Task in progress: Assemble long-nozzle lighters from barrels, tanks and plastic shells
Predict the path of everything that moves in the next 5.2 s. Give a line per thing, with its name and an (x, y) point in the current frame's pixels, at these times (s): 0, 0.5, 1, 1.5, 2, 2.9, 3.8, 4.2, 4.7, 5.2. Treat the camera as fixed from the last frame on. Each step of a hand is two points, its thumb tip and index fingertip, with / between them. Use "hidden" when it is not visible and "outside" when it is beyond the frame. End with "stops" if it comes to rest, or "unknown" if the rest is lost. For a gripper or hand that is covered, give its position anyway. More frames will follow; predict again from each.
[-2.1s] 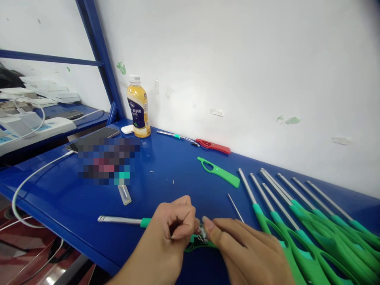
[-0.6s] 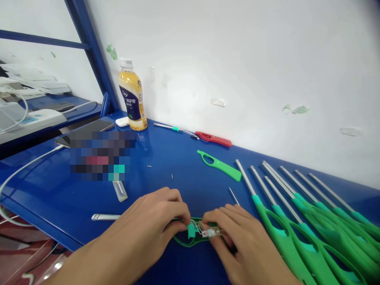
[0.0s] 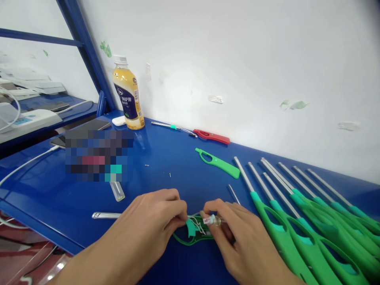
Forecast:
green long-nozzle lighter body: (189, 229) (189, 229) (194, 231) (194, 231) (195, 230) (197, 235) (188, 227) stops
clear lighter fuel tank: (213, 220) (215, 222) (223, 213) (220, 215) (218, 219) (217, 223) (214, 222) stops
left hand: (179, 213)/(178, 229) (188, 214)/(194, 215) (195, 211)/(206, 216) (197, 213)/(205, 223) (197, 214)/(202, 227) (190, 219)/(204, 227) (163, 213)/(174, 216) (163, 213)/(176, 220) (151, 221)/(174, 223) (150, 222)/(172, 223)
right hand: (212, 216)/(205, 219) (212, 217)/(203, 219) (219, 214)/(223, 222) (216, 217)/(218, 227) (215, 219)/(217, 229) (210, 225)/(213, 230) (215, 228)/(213, 221) (215, 231)/(212, 225) (223, 227)/(213, 226) (241, 224)/(211, 215)

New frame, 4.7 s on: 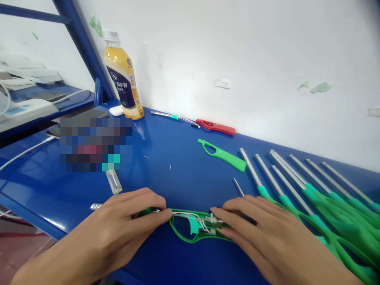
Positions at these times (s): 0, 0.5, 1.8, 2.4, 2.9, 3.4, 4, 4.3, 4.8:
green long-nozzle lighter body: (189, 223) (189, 223) (194, 223) (202, 228) stops
left hand: (149, 216)/(173, 218) (148, 217)/(172, 217) (171, 215)/(193, 204) (196, 213)/(209, 217) (191, 217)/(207, 220) (191, 218)/(207, 219) (191, 221)/(208, 222) (192, 217)/(208, 218) (192, 216)/(207, 220)
right hand: (227, 225)/(215, 222) (247, 221)/(213, 210) (244, 218)/(217, 211) (243, 219)/(217, 212) (244, 221)/(217, 217) (240, 229)/(214, 219) (237, 229)/(215, 223) (238, 227)/(215, 220) (247, 229)/(217, 220)

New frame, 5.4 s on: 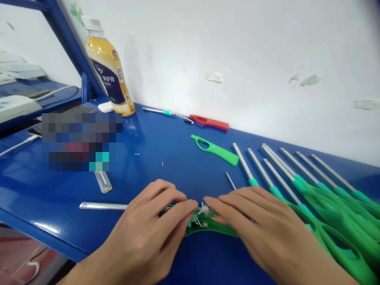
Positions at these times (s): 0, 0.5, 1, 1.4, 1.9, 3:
green long-nozzle lighter body: (191, 224) (191, 224) (186, 219) (186, 219) (186, 219) (182, 218)
left hand: (184, 209)/(200, 208) (184, 212)/(199, 214) (173, 209)/(185, 214) (167, 208)/(185, 209) (164, 209)/(187, 208) (186, 227)/(196, 219)
right hand: (228, 216)/(206, 203) (218, 214)/(207, 207) (219, 214)/(207, 209) (223, 211)/(208, 210) (220, 213)/(207, 210) (234, 225)/(205, 210)

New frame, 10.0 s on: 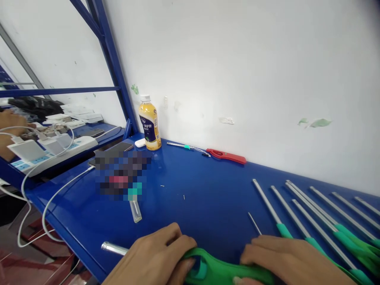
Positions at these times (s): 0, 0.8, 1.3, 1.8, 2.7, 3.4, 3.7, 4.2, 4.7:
green long-nozzle lighter body: (199, 268) (200, 262) (200, 262) (200, 262) (196, 262) (197, 262) (200, 261) (187, 262) (196, 262)
green plastic shell cover: (224, 270) (218, 259) (218, 259) (218, 259) (226, 262) (226, 263) (229, 263) (230, 261) (248, 267)
small screwdriver: hidden (270, 235) (273, 206) (302, 227) (295, 234) (297, 236) (310, 237) (319, 244) (303, 234)
tiny silver screw: (183, 197) (183, 197) (199, 209) (226, 230) (233, 247) (234, 249) (236, 253) (260, 258) hidden
left hand: (184, 253)/(194, 253) (175, 196)/(181, 192) (182, 193)/(183, 200) (215, 227)/(230, 225) (219, 243)/(239, 250) (219, 238)/(240, 248) (222, 247)/(243, 250) (242, 255)/(260, 243) (253, 249)/(263, 246)

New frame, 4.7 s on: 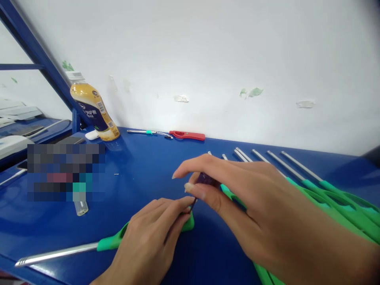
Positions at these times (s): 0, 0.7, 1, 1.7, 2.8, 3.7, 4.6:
green plastic shell cover: (184, 225) (167, 219) (164, 223) (164, 230) (167, 228) stops
small screwdriver: (202, 184) (191, 194) (186, 199) (184, 195) hidden hidden hidden
left hand: (185, 209)/(194, 205) (177, 227)/(188, 218) (173, 226)/(187, 221) (163, 240)/(187, 218) (166, 240)/(191, 222) (165, 234)/(193, 222) (167, 236)/(189, 221)
right hand: (201, 184)/(175, 181) (202, 195)/(163, 184) (193, 195)/(164, 179) (191, 186)/(160, 183) (180, 209)/(162, 196) (174, 217)/(151, 185) (179, 210)/(162, 194)

